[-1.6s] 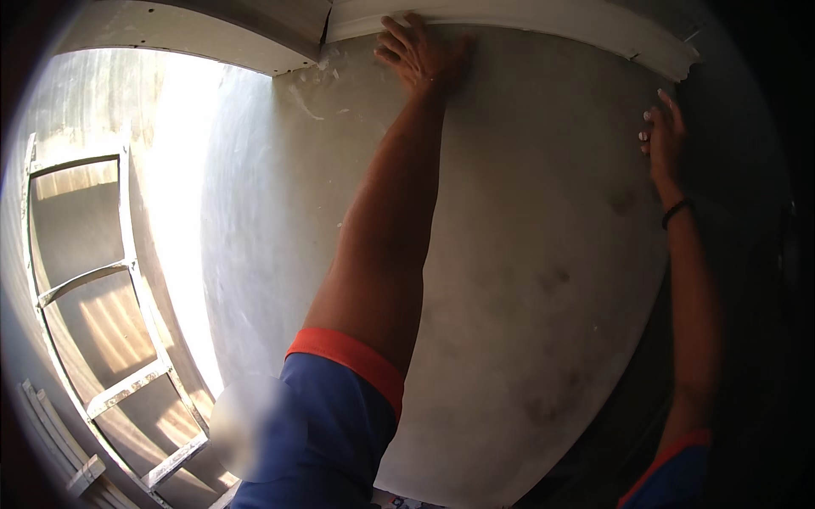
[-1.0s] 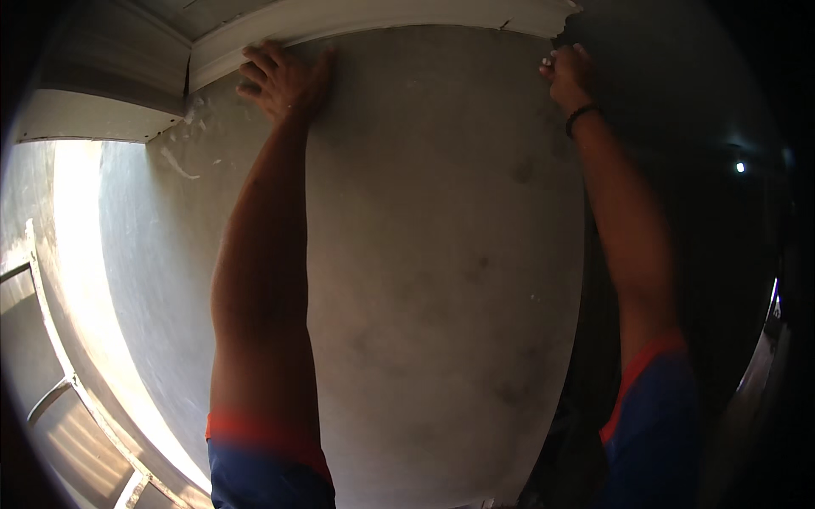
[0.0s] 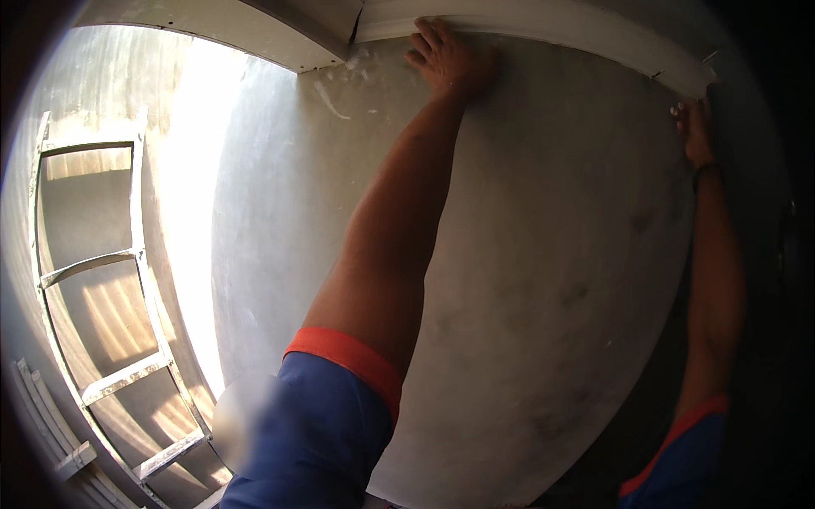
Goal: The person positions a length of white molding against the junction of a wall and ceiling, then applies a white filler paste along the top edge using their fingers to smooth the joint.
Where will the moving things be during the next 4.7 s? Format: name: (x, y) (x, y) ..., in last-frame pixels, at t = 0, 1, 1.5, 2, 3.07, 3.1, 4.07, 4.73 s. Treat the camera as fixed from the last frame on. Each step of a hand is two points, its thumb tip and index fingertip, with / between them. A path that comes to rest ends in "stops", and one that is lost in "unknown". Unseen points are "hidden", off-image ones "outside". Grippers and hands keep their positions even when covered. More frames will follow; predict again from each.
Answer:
white crown molding strip: (554, 20) (561, 23) (558, 23) (556, 24) (567, 28) (571, 31) (565, 29) (553, 19)
left hand: (496, 50)/(429, 19) (442, 31)/outside (462, 47)/(413, 14) (474, 51)/(424, 22) (461, 46)/(424, 30) (463, 47)/(426, 30) (455, 46)/(418, 28) (512, 50)/(478, 23)
right hand: (689, 101)/(691, 96) (688, 99)/(699, 97) (687, 99)/(698, 98) (695, 102)/(696, 99) (687, 98)/(688, 95) (688, 99)/(689, 96) (683, 98)/(691, 92) (685, 124)/(700, 116)

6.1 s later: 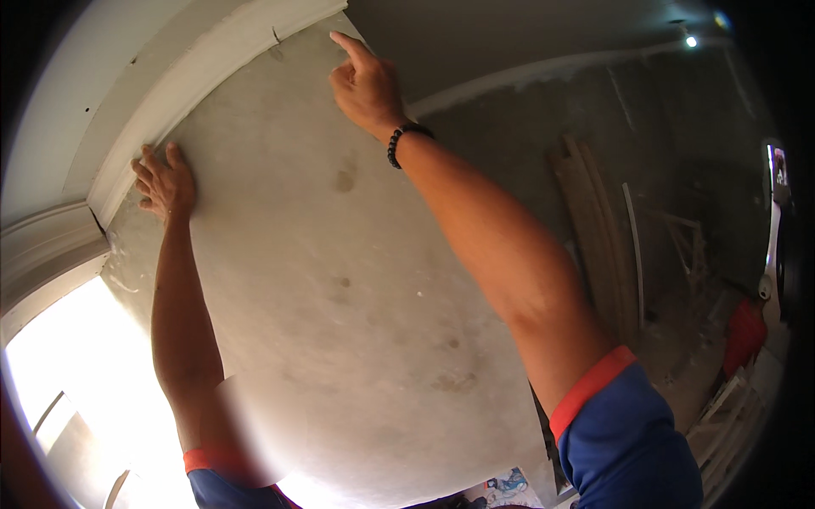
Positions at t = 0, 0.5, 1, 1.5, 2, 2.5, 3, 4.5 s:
white crown molding strip: (189, 79) (187, 80) (185, 82) (183, 84) (191, 74) (188, 79) (176, 94) (191, 80)
right hand: (336, 72)/(332, 39) (320, 78)/(322, 52) (334, 73)/(328, 45) (337, 74)/(332, 46) (331, 75)/(327, 45) (336, 73)/(329, 46) (336, 24)/outside outside

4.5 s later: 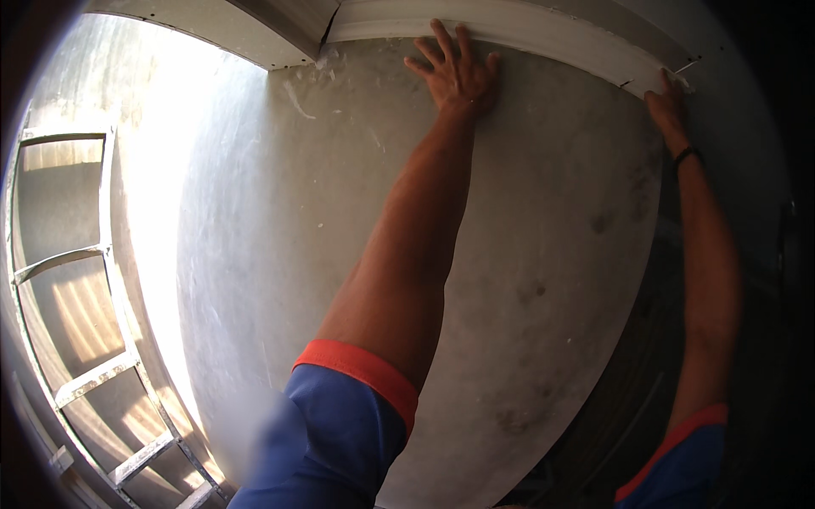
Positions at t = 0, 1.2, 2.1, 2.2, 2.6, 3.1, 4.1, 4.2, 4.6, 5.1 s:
left hand: (495, 55)/(458, 25) (450, 54)/(410, 16) (465, 50)/(421, 23) (476, 47)/(429, 21) (525, 63)/(490, 25) (556, 90)/(526, 51) unknown
right hand: (650, 90)/(663, 66) (634, 104)/(651, 91) (634, 111)/(655, 96) (629, 112)/(652, 99) (632, 112)/(653, 97) (655, 107)/(676, 104) (673, 99)/(692, 96) (672, 99)/(691, 95) (668, 98)/(688, 87) (646, 77)/(666, 69)

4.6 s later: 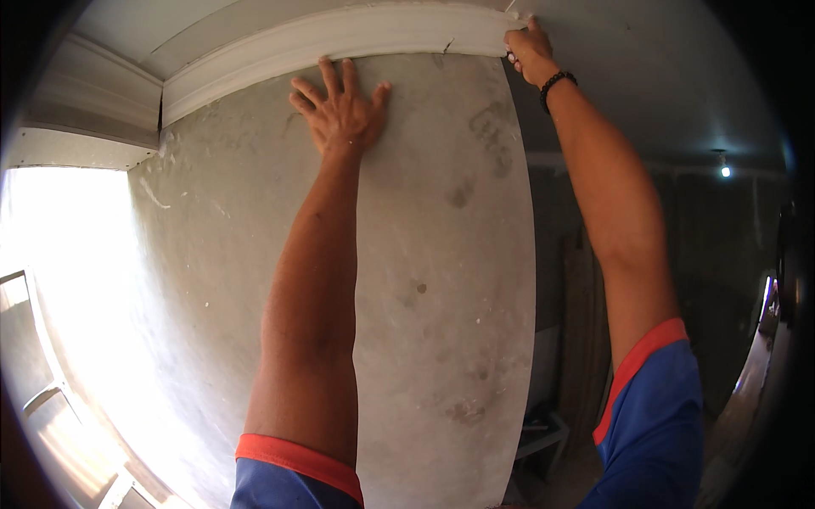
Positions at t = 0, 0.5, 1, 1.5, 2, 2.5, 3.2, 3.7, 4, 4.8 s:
white crown molding strip: (337, 34) (338, 35) (320, 34) stops
left hand: (383, 85)/(343, 58) (391, 89)/(347, 61) (271, 173)/(233, 139) (271, 178)/(238, 145) (277, 178)/(247, 143) (281, 175)/(251, 140) (273, 172)/(245, 141) (255, 172)/(239, 147) (249, 178)/(231, 153) (261, 175)/(245, 143)
right hand: (507, 40)/(530, 19) (472, 29)/(498, 13) (421, 28)/(455, 8) (309, 45)/(351, 9) (196, 88)/(224, 51) (171, 97)/(188, 72) (191, 103)/(195, 99) (178, 109)/(181, 97) (168, 113)/(174, 104) (173, 115)/(181, 103)

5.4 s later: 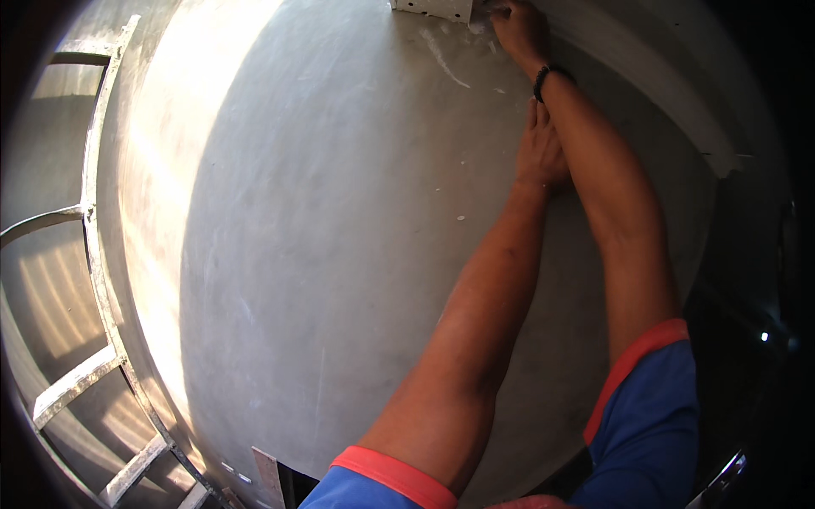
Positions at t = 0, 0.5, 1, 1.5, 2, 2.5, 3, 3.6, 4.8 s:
left hand: (586, 144)/(573, 101) (590, 150)/(576, 104) (585, 139)/(572, 98) (584, 138)/(572, 98) (586, 141)/(575, 102) (586, 141)/(573, 101) (584, 140)/(573, 102) (574, 145)/(571, 105) (559, 142)/(559, 101)
right hand: (499, 12)/(505, 7) (494, 6)/(500, 2) (493, 4)/outside (503, 2)/(506, 1) (501, 20)/(498, 11) (498, 22)/(499, 13) (497, 22)/(498, 18) (559, 42)/(552, 26) (711, 155)/(723, 152)

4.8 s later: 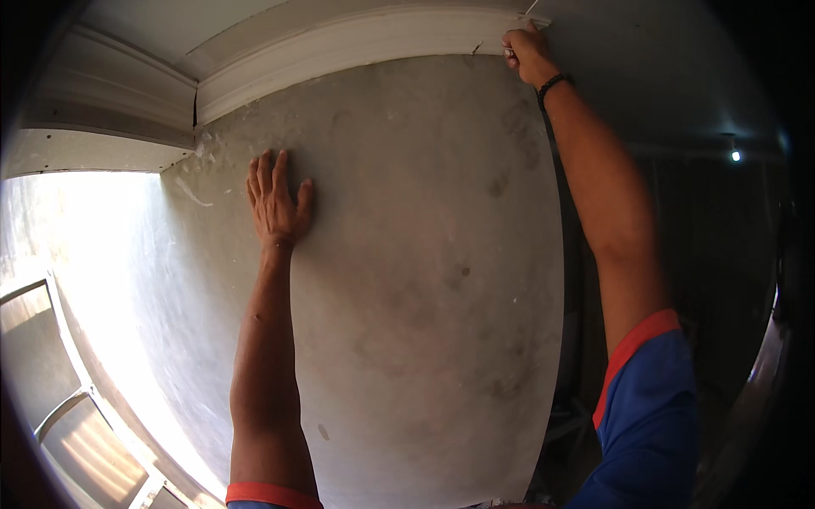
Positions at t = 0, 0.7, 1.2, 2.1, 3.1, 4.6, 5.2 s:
right hand: (505, 40)/(528, 22) (518, 35)/(531, 16) (522, 35)/(533, 11) (374, 29)/(378, 39) (317, 81)/(309, 59) (478, 77)/(468, 55) (498, 64)/(484, 46)

